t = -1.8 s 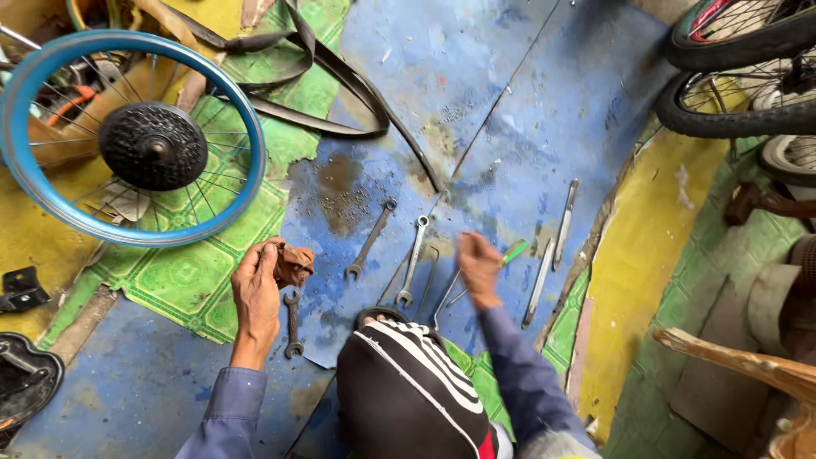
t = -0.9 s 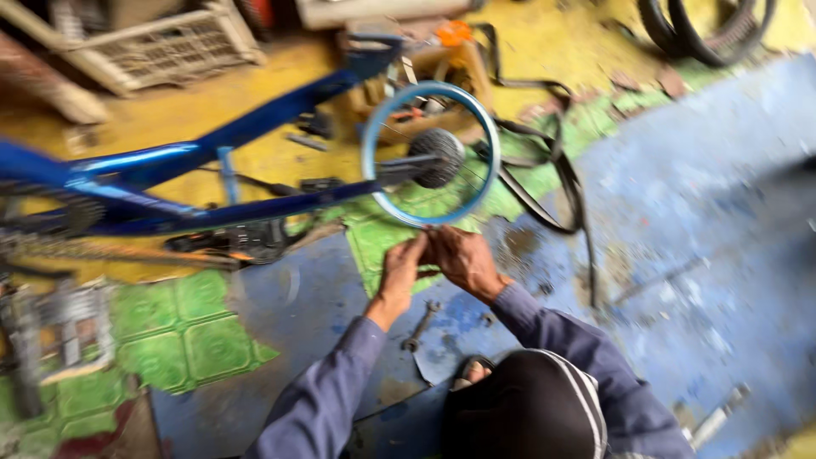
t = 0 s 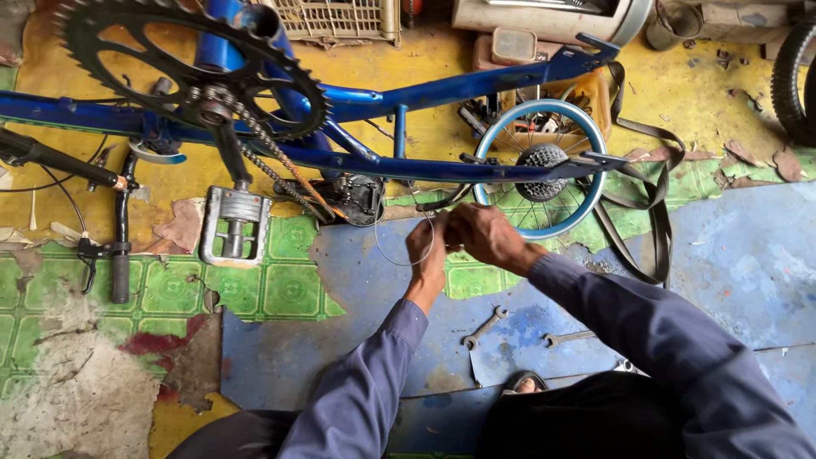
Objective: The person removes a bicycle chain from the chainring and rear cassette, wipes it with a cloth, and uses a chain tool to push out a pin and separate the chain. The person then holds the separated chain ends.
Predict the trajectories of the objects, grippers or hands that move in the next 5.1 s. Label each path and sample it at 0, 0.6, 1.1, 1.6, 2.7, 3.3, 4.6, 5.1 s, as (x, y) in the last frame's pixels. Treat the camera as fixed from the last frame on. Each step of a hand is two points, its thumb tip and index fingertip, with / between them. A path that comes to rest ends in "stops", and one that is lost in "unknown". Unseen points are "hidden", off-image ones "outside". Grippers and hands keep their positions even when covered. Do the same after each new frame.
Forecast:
brown cloth rag: (450, 235) hidden hidden hidden (361, 136) (365, 198) (292, 35) (334, 47)
left hand: (443, 213)/(448, 224) (338, 198)/(316, 175) (325, 187)/(305, 177) (337, 182)/(314, 165) (336, 124)/(331, 140) (343, 125)/(338, 146) (343, 148)/(342, 150) (346, 145)/(340, 143)
right hand: (452, 222)/(453, 220) (333, 176)/(334, 159) (327, 180)/(326, 163) (370, 158)/(342, 158) (364, 140)/(358, 138) (371, 194)/(367, 200) (311, 65)/(298, 37) (324, 35)/(337, 58)

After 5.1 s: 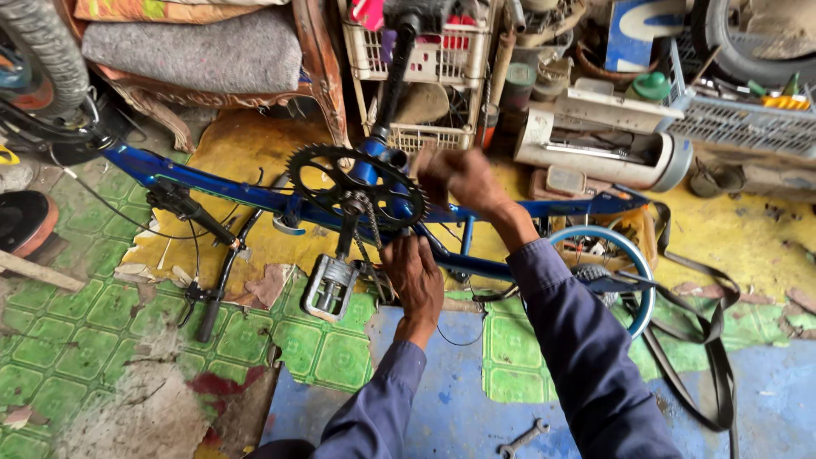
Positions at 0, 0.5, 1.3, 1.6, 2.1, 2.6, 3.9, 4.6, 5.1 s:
brown cloth rag: (430, 172) (377, 120) (364, 119) (368, 126) (376, 150) (444, 221) (428, 230) (426, 225) (453, 199)
left hand: (425, 239)/(420, 237) (425, 240)/(425, 245) (427, 240)/(425, 241) (428, 240)/(426, 246) (427, 241)/(426, 248) (427, 244)/(426, 247) (433, 286)/(423, 244) (413, 247)/(406, 225) (425, 247)/(403, 229)
right hand: (425, 164)/(430, 179) (379, 116)/(382, 132) (347, 127)/(352, 131) (364, 152)/(352, 154) (379, 174)/(361, 168) (440, 220)/(438, 203) (431, 247)/(432, 234) (430, 250)/(423, 210) (464, 198)/(457, 204)

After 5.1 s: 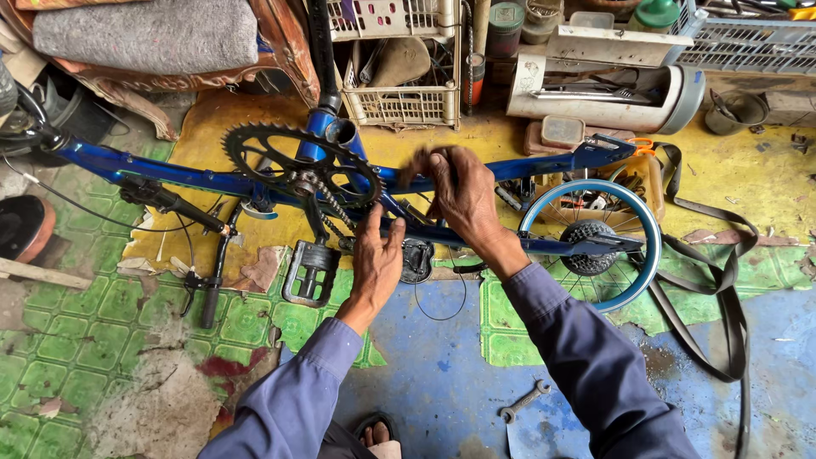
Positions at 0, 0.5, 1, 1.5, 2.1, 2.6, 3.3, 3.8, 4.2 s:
brown cloth rag: (418, 167) (412, 166) (398, 206) (407, 212) (484, 174) (552, 159) (557, 153) (524, 249) (552, 237)
left hand: (400, 220)/(379, 203) (411, 228)/(383, 202) (406, 226)/(387, 202) (420, 235)/(399, 210) (433, 235)/(408, 205) (490, 251)/(469, 217) (517, 254)/(509, 233) (511, 255)/(509, 236) (519, 255)/(506, 234)
right hand: (429, 166)/(424, 173) (417, 185)/(414, 179) (402, 209)/(407, 208) (406, 215)/(406, 204) (501, 192)/(502, 188) (560, 177)/(529, 161) (558, 167)/(551, 157) (519, 241)/(529, 257) (553, 218)/(570, 227)

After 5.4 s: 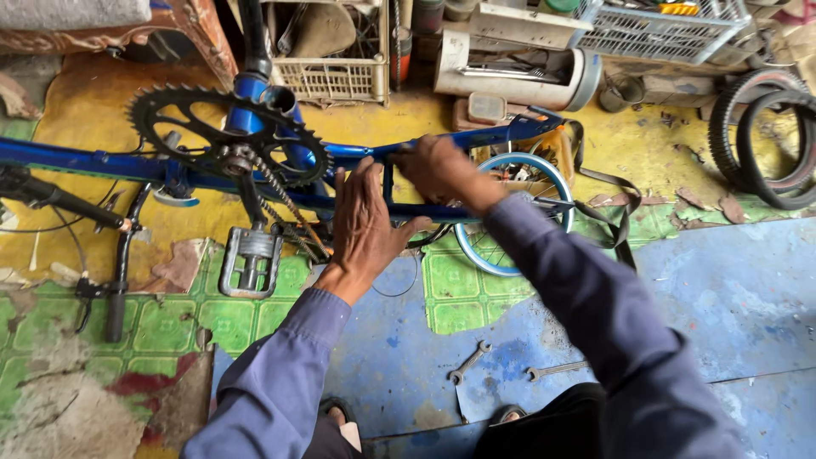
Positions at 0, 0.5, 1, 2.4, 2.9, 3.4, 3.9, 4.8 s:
brown cloth rag: (405, 159) (388, 174) (383, 165) (357, 153) (419, 100) (435, 136) (374, 149) hidden
left hand: (426, 224)/(379, 165) (423, 222)/(368, 157) (409, 220)/(367, 160) (414, 223)/(376, 198) stops
right hand: (420, 174)/(401, 154) (381, 186)/(387, 181) (380, 178)/(371, 163) (372, 161)/(374, 153) (425, 116)/(426, 119) (417, 133)/(433, 123) (365, 146)/(378, 147) (369, 136)/(380, 148)

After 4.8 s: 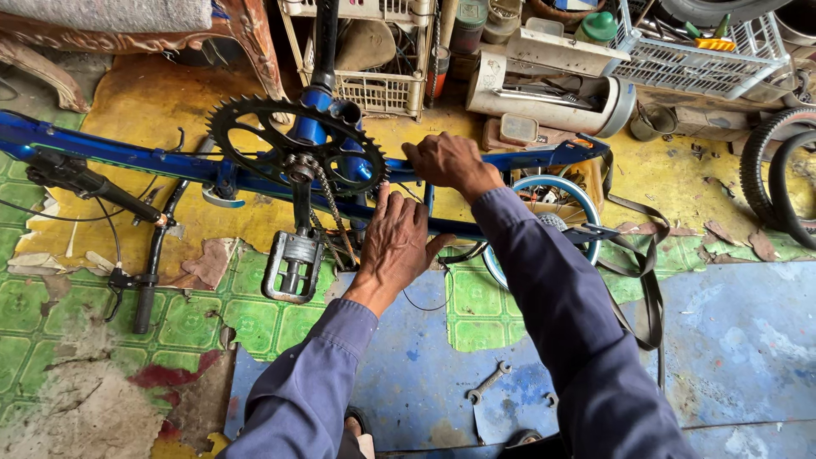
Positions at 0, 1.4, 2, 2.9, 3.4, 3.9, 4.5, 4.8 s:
left hand: (452, 238)/(416, 213) (471, 238)/(469, 196) (474, 241)/(470, 219) (451, 225)/(446, 219) stops
right hand: (410, 151)/(418, 163) (459, 212)/(462, 211) (469, 230)/(477, 229) (467, 208)/(487, 221) (460, 209)/(480, 220) stops

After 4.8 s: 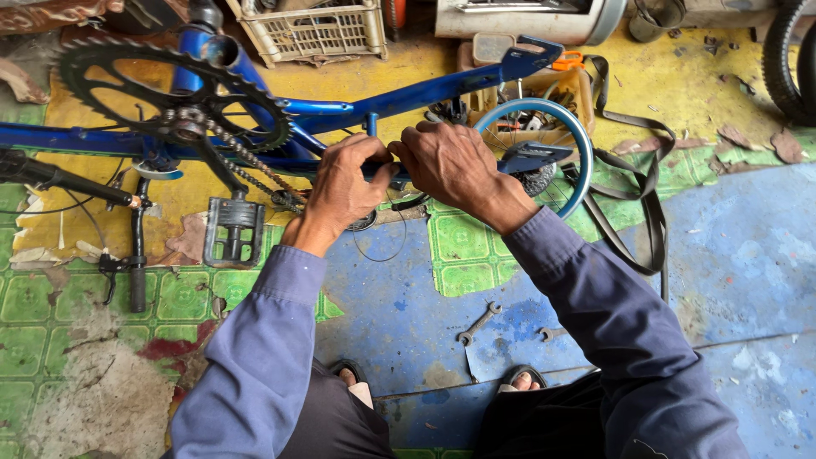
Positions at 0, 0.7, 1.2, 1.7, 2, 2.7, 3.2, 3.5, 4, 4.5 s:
brown cloth rag: hidden (386, 135) (302, 230) (313, 221) (308, 204) (321, 225) (301, 230) (302, 229) (305, 231) (309, 222)
bicycle chain: (255, 163) (255, 163) (263, 161) (272, 183) (280, 181) (278, 192) (283, 184) (285, 184) stops
left hand: (392, 167)/(386, 161) (331, 196)/(330, 179) (283, 174)/(284, 171) (280, 182)/(289, 195) (292, 183)/(294, 201) (261, 165)/(281, 182) (272, 165)/(287, 177) (277, 168)/(286, 183) (279, 171)/(288, 174) (287, 173)/(291, 191)
right hand: (396, 151)/(419, 156) (373, 134)/(386, 138) (308, 205)/(303, 198) (325, 214)/(321, 200) (298, 204)/(302, 188) (326, 225)/(322, 215) (304, 219)/(311, 192) (300, 204)/(303, 193) stops

